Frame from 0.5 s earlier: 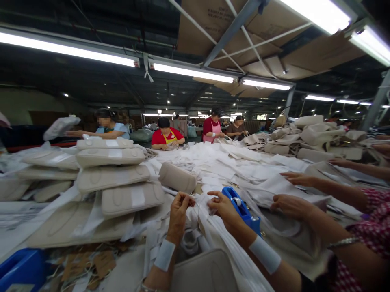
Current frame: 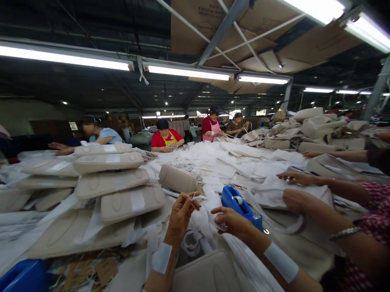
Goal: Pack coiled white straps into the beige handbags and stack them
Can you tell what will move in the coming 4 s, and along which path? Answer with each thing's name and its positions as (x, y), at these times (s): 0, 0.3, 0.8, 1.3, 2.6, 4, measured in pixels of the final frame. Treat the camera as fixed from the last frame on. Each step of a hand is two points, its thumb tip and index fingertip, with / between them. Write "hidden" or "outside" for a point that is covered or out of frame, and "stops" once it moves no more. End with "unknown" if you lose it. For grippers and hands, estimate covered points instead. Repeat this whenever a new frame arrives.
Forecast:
brown hang tag with string: (219, 223) (200, 211) (194, 204) hidden (182, 195) (182, 209)
left hand: (191, 199)/(191, 202) (196, 202)/(194, 206) (176, 200)/(172, 202) (176, 220)/(179, 217) (175, 205)/(173, 205) (175, 203)/(175, 204)
right hand: (216, 221)/(212, 210) (200, 225)/(192, 197) (188, 196)/(188, 201) (181, 214)/(184, 213) (187, 205)/(183, 201) (185, 213)/(184, 208)

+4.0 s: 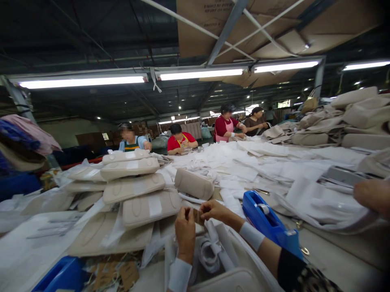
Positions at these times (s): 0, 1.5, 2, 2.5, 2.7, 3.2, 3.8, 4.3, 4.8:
brown hang tag with string: (199, 217) (210, 218) hidden hidden hidden hidden hidden hidden hidden
white foam wrapping strip: hidden hidden (243, 252) (249, 246) (253, 243) (256, 232) (224, 238) (224, 259) (190, 236)
left hand: (191, 210)/(191, 210) (196, 223)/(201, 216) (197, 218)/(200, 214) (197, 217)/(200, 214) (197, 217)/(200, 214) (197, 214)/(199, 211) (191, 212)/(191, 216) (188, 218)/(190, 219) (179, 216)/(183, 214)
right hand: (202, 220)/(201, 215) (218, 203)/(218, 202) (247, 226)/(243, 226) (226, 210)/(228, 210) (227, 200)/(231, 201) (226, 191)/(231, 195) (232, 209)/(235, 206) outside/(296, 282) (190, 244)/(191, 219)

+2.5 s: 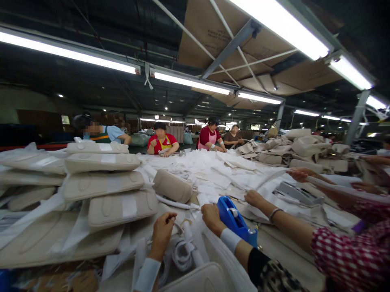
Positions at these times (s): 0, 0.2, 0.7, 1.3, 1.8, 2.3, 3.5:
white foam wrapping strip: (218, 247) (222, 243) (226, 232) (201, 236) (200, 255) (169, 236) (251, 252)
left hand: (174, 219)/(177, 217) (174, 219)/(177, 216) (175, 216)/(177, 213) (172, 212)/(171, 217) (170, 217)/(170, 219) (161, 215)/(163, 215) (183, 237)/(181, 233)
right hand: (202, 213)/(203, 214) (204, 204)/(207, 205) (205, 195)/(209, 199) (213, 209)/(214, 207) outside/(255, 267) (169, 243)/(170, 220) (243, 232)/(233, 225)

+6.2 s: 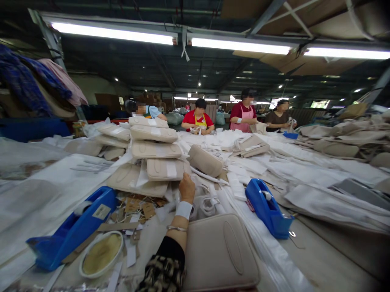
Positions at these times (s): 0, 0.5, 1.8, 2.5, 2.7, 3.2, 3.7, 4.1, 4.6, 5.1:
white foam wrapping strip: (194, 199) (198, 196) (202, 245) (204, 252) (204, 250) (205, 271) (211, 277) outside outside outside
left hand: (188, 177)/(190, 177) (196, 179)/(196, 178) (199, 195)/(204, 194) (196, 204)/(206, 198) (198, 205)/(205, 199) (205, 220)/(209, 222) (207, 236)/(213, 230) (207, 261)/(216, 246) (208, 271)/(218, 248) (213, 284)/(216, 246)

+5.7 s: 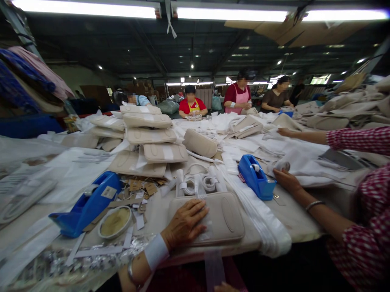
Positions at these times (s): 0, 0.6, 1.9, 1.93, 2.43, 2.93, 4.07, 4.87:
white foam wrapping strip: (213, 255) (207, 247) (208, 210) (208, 210) (205, 210) (206, 214) (207, 219) (207, 219)
left hand: (205, 229)/(210, 211) (207, 231)/(210, 211) (203, 222)/(206, 203) (203, 222)/(206, 202) (201, 223)/(205, 199) (200, 223)/(205, 199) (201, 217)/(208, 199) (201, 219)/(208, 200)
right hand: (283, 171)/(269, 173) (228, 222)/(216, 225) (200, 185)/(199, 189) (200, 184)/(199, 189) (198, 176)/(199, 178) (200, 182)/(197, 183) (282, 168)/(279, 169) (264, 165)/(262, 164)

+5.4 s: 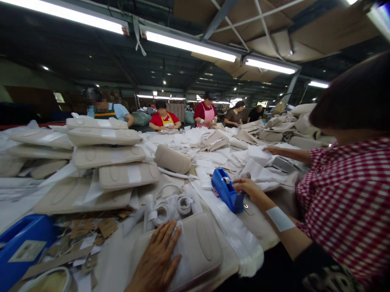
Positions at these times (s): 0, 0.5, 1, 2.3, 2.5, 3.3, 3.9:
beige handbag: (183, 251) (183, 251) (183, 251) (183, 251) (183, 251) (180, 253) (177, 259)
white foam wrapping strip: (183, 253) (183, 253) (183, 253) (183, 253) (183, 253) (178, 249) (175, 254)
piece of clear tape: (234, 186) (246, 208) (212, 210) (168, 211) (170, 208) hidden hidden
left hand: (175, 252)/(183, 229) (176, 252)/(183, 229) (177, 260)/(182, 230) (177, 259)/(181, 230) (177, 260)/(182, 230) (162, 245)/(166, 223) (148, 235)/(140, 224)
right hand: (232, 185)/(234, 183) (246, 204)/(246, 206) (213, 213)/(215, 220) (167, 215)/(171, 214) (167, 209)/(169, 207) (205, 218)/(206, 209) (206, 228)/(201, 226)

